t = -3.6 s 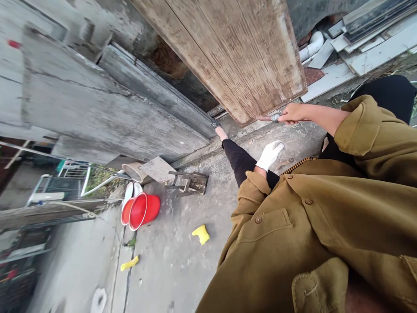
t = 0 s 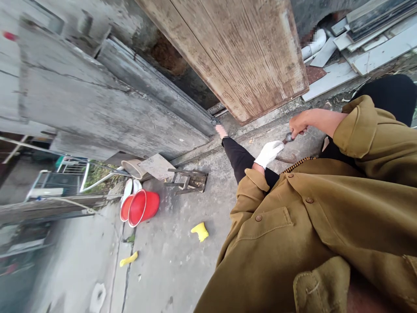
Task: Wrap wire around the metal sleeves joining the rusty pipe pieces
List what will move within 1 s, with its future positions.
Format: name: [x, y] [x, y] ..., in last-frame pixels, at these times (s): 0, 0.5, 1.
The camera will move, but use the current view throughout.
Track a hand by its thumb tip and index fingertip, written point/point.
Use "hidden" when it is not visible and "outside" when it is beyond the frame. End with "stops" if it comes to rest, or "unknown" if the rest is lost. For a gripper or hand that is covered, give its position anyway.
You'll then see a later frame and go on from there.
rusty pipe with wire-wrapped metal sleeve: [289, 137] [276, 121] [272, 114]
left hand: [286, 146]/[283, 151] [279, 140]/[281, 146] unknown
right hand: [292, 138]/[299, 135] [276, 124]/[286, 127] [271, 117]/[280, 123]

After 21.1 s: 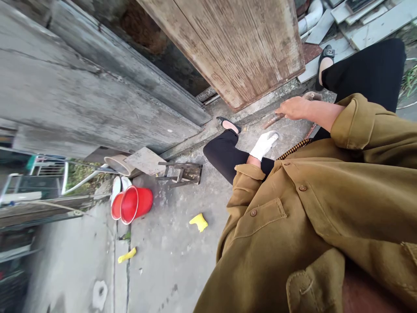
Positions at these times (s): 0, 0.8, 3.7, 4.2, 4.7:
rusty pipe with wire-wrapped metal sleeve: [279, 116] [278, 116] hidden [281, 133] [284, 121]

